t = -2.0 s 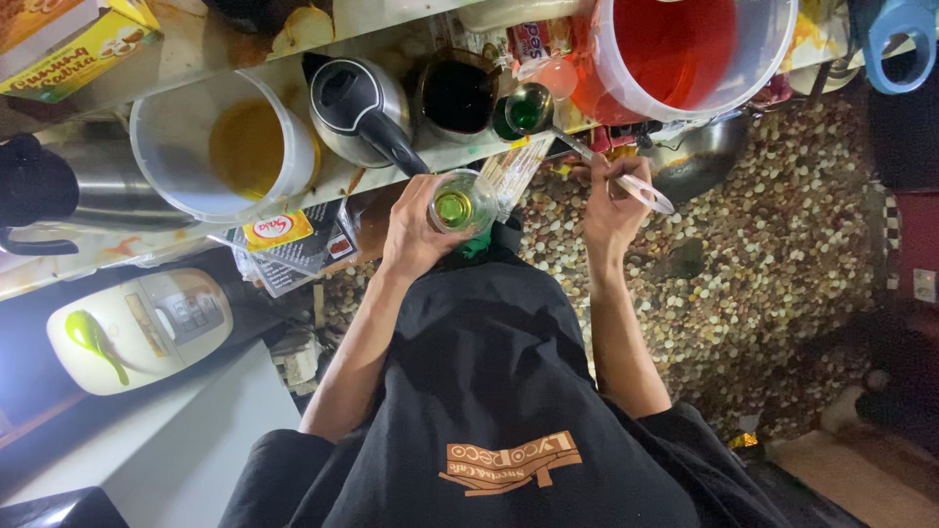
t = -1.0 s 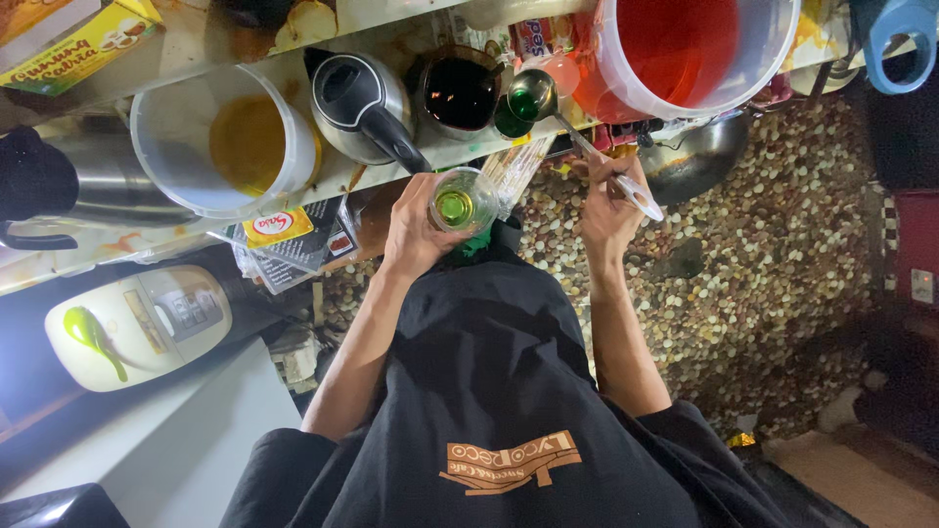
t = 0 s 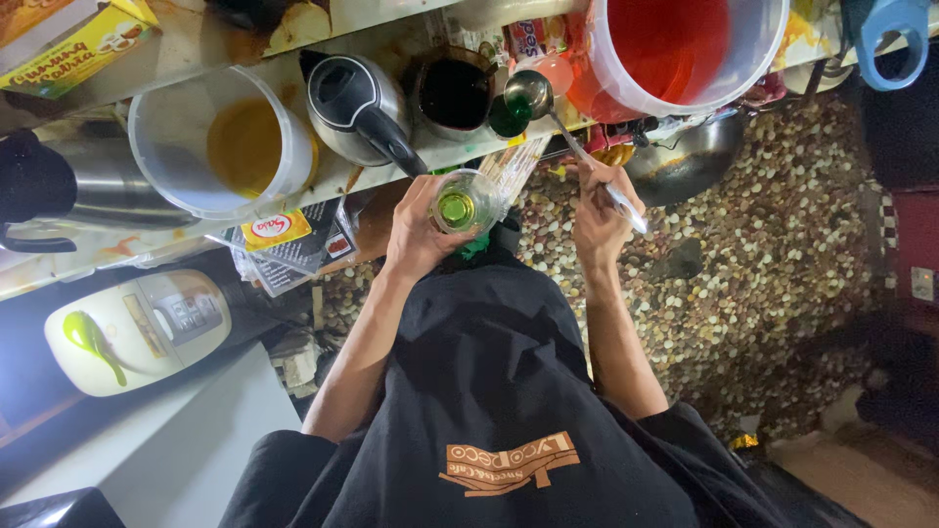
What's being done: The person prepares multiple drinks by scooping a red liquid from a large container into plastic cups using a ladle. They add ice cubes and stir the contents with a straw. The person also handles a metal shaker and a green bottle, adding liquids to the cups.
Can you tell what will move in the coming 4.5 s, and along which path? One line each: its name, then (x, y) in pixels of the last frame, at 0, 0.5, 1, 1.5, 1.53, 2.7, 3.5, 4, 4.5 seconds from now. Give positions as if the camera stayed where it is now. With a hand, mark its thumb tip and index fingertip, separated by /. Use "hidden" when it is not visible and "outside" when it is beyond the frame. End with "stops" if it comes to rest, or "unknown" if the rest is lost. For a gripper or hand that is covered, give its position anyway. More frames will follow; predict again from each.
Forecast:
metal ladle: (572, 142) (582, 152) (599, 141) (534, 98) (536, 87) (900, 30) outside outside (807, 2)
clear plastic cup with yellow syrup: (461, 205) (470, 209) (467, 206) (471, 187) (471, 185) (608, 158) (562, 140) (623, 129) (637, 126)
left hand: (482, 232)/(460, 174) (490, 237)/(470, 176) (490, 230)/(468, 171) (493, 212)/(470, 156) (493, 210)/(470, 153) (626, 182)/(611, 123) (588, 159)/(540, 102) (635, 158)/(610, 84) (656, 151)/(624, 80)
right hand: (586, 167)/(587, 186) (592, 172)/(592, 183) (616, 159)/(617, 174) (538, 169)/(535, 167) (538, 165)/(535, 163) (810, 89)/(807, 102) (735, 35)/(746, 30) (733, 60)/(746, 44) (711, 69)/(726, 45)

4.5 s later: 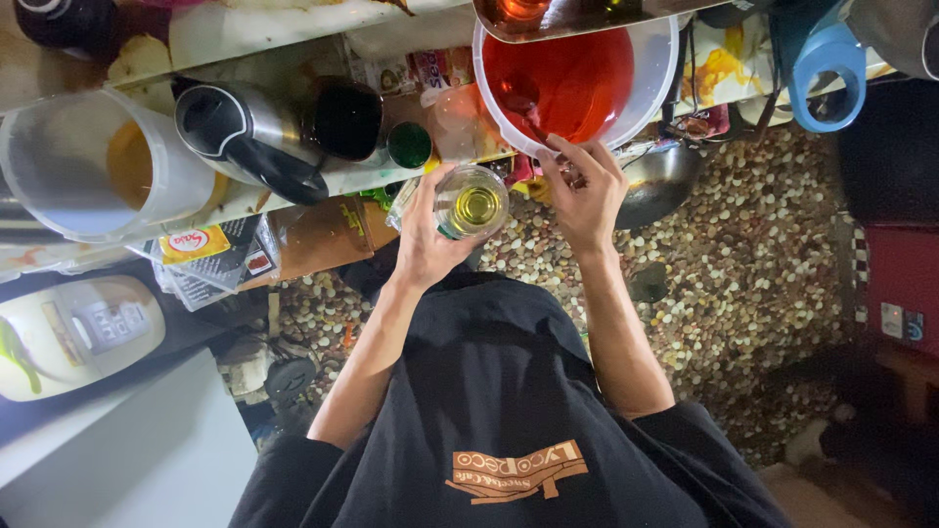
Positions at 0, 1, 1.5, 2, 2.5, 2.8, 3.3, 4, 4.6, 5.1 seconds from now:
metal ladle: (540, 132) (546, 122) (524, 100) stops
clear plastic cup with yellow syrup: (471, 204) (479, 198) (480, 198) (469, 197) (453, 191) (453, 180) (445, 169) (450, 178) (474, 204) (482, 202)
left hand: (493, 226)/(454, 163) (503, 228)/(464, 159) (501, 228)/(463, 159) (492, 223)/(453, 159) (473, 216)/(432, 153) (472, 208)/(431, 142) (468, 198)/(420, 131) (473, 206)/(423, 136) (475, 239)/(455, 157) (410, 168)/(410, 112)
right hand: (542, 155)/(555, 135) (601, 146)/(601, 134) (557, 165)/(568, 133) (494, 138)/(521, 73) (464, 90)/(487, 46) (459, 83)/(488, 17) (466, 79)/(505, 13) (471, 166)/(485, 106) (470, 240)/(477, 154) (471, 236)/(490, 158)

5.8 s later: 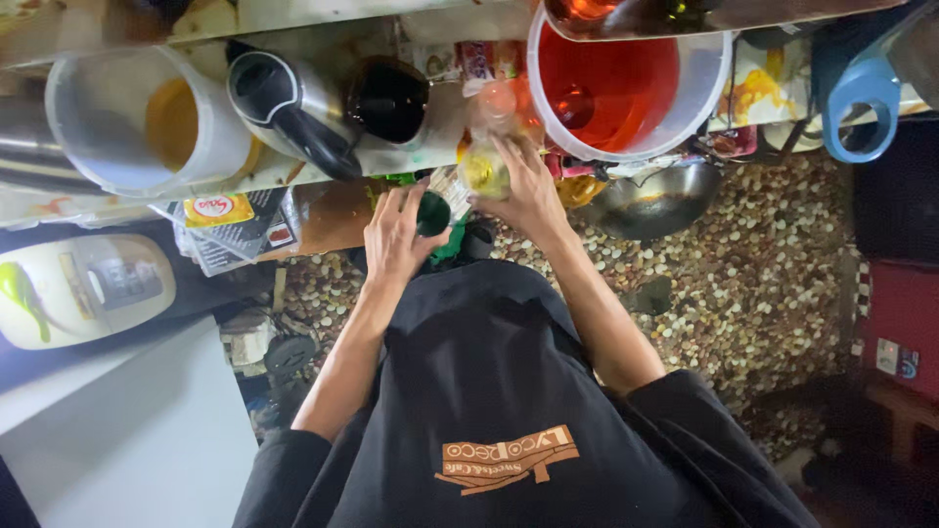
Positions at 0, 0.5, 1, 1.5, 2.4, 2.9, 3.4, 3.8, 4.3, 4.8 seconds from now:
metal ladle: (569, 97) (569, 97) (569, 97) (578, 95) (597, 129) (633, 136) (652, 139) (689, 137) (687, 144) (654, 173)
clear plastic cup with yellow syrup: (486, 169) (449, 132) (454, 143) stops
clear plastic cup with dark green syrup: (430, 214) (401, 204) (450, 201) (507, 175) (510, 187) (518, 183) (535, 155) (552, 139) (558, 136) (552, 142)
left hand: (446, 233)/(424, 181) (419, 226)/(393, 167) (467, 224)/(454, 160) (520, 205)/(512, 129) (526, 220)/(517, 144) (531, 217)/(522, 145) (548, 190)/(527, 124) (562, 170)/(547, 97) (575, 165)/(552, 83) (572, 165)/(543, 90)
right hand: (478, 202)/(492, 134) (434, 164)/(456, 88) (530, 166)/(531, 153) (576, 54)/(606, 12) (585, 133)/(597, 134) (688, 135)/(675, 130) (733, 156)/(710, 147) (788, 161)/(760, 151) (792, 169)/(759, 156) (725, 215)/(705, 201)

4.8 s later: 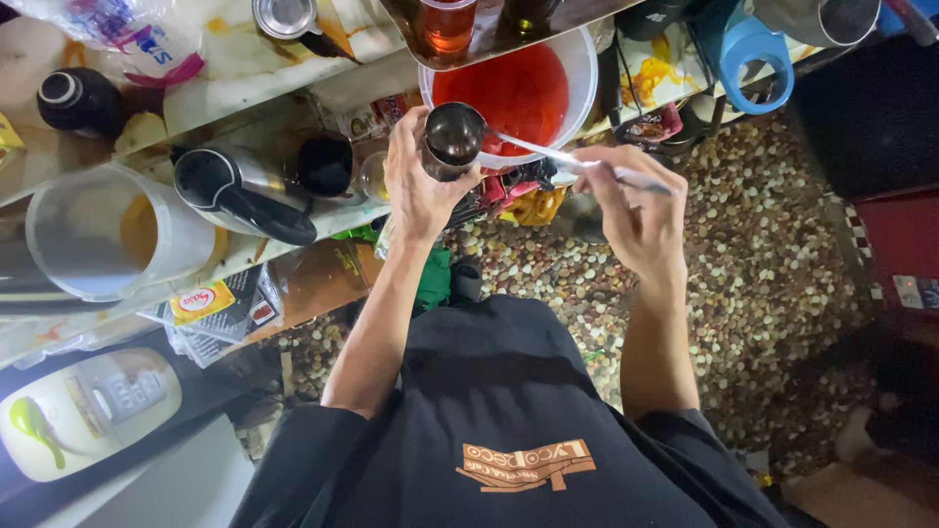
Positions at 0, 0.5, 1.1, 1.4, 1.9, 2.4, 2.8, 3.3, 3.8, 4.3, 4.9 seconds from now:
metal ladle: (543, 151) (567, 122) (532, 125) (535, 129) (571, 113) (562, 124) (530, 142) (560, 129) (503, 128) (507, 137) (473, 122)
clear plastic cup with dark green syrup: (450, 150) (450, 167) (443, 169) (438, 162) (443, 145) (452, 144) (440, 146) (438, 167) (455, 194) (457, 197) (458, 181)
left hand: (476, 165)/(427, 108) (473, 185)/(438, 130) (468, 189)/(431, 143) (465, 183)/(421, 127) (465, 170)/(431, 109) (474, 167)/(437, 108) (470, 159)/(429, 116) (463, 186)/(430, 144) (486, 219)/(452, 165) (489, 222)/(453, 166) (484, 207)/(451, 149)
right hand: (593, 161)/(576, 155) (624, 130)/(611, 125) (566, 117)/(556, 113) (588, 115)/(572, 114) (641, 100)/(622, 94) (629, 110)/(612, 108) (588, 154)/(582, 155) (612, 130)/(603, 128) (508, 136)/(516, 131) (514, 141)/(513, 131) (504, 161)/(500, 132)

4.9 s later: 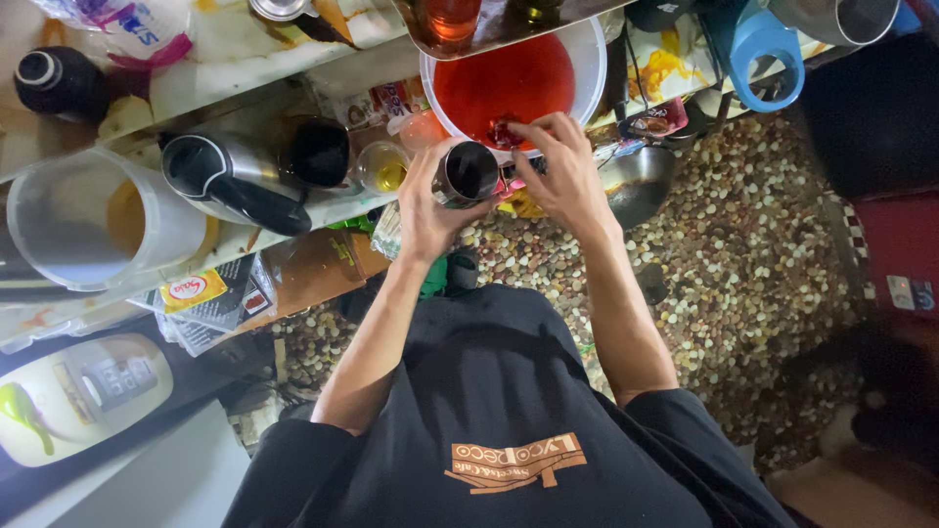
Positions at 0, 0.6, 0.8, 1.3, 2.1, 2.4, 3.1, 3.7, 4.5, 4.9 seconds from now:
clear plastic cup with dark green syrup: (468, 173) (464, 178) (459, 176) (473, 181) (461, 187) (463, 195) (389, 224) (326, 284) (315, 312) (277, 311)
left hand: (493, 201)/(461, 140) (480, 207)/(460, 143) (479, 202)/(453, 142) (490, 211)/(470, 149) (481, 221)/(462, 155) (479, 227)/(461, 163) (415, 246)/(381, 190) (354, 308)/(325, 253) (339, 337)/(312, 286) (305, 332)/(268, 282)
right hand: (515, 153)/(512, 123) (487, 174)/(488, 163) (481, 173)/(474, 154) (493, 172)/(487, 159) (476, 204)/(490, 191) (478, 190)/(490, 185) (390, 240)/(400, 227) (331, 283)/(338, 284) (317, 319)/(322, 320) (284, 315)/(277, 313)

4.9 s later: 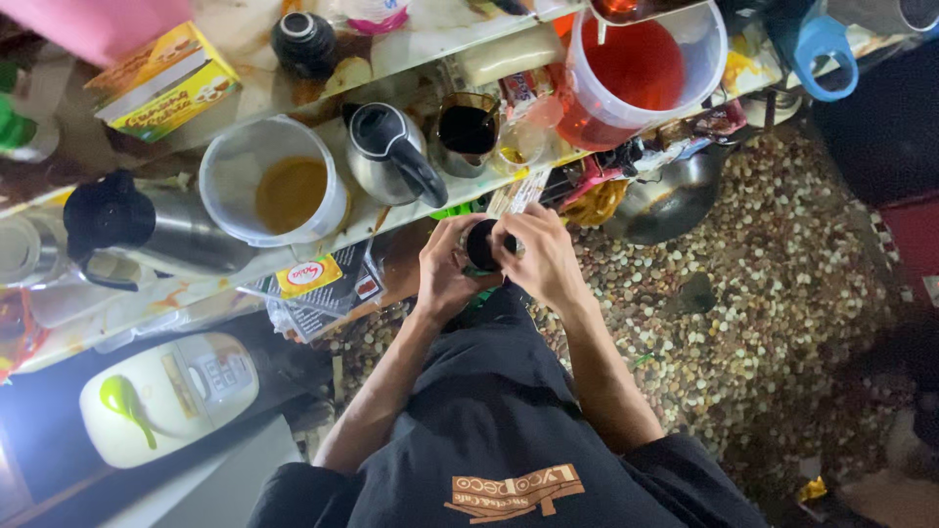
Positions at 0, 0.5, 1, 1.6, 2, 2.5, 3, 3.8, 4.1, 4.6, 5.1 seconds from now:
clear plastic cup with dark green syrup: (483, 246) (471, 242) (476, 242) (474, 238) (474, 238) (471, 235) (469, 233) (461, 226) (459, 229) (439, 241) (402, 246)
left hand: (503, 269)/(481, 216) (491, 271)/(471, 212) (493, 270)/(474, 209) (494, 264)/(472, 206) (493, 266)/(472, 208) (491, 260)/(468, 203) (490, 256)/(463, 200) (484, 247)/(457, 195) (484, 251)/(456, 198) (464, 263)/(435, 211) (428, 261)/(395, 216)
right hand: (498, 246)/(501, 238) (480, 253)/(492, 245) (493, 242)/(497, 231) (489, 241)/(492, 230) (488, 224)/(495, 218) (482, 243)/(486, 230) (487, 224)/(488, 214) (484, 220)/(486, 210) (468, 232)/(477, 224) (450, 246)/(453, 233) (417, 248)/(413, 237)

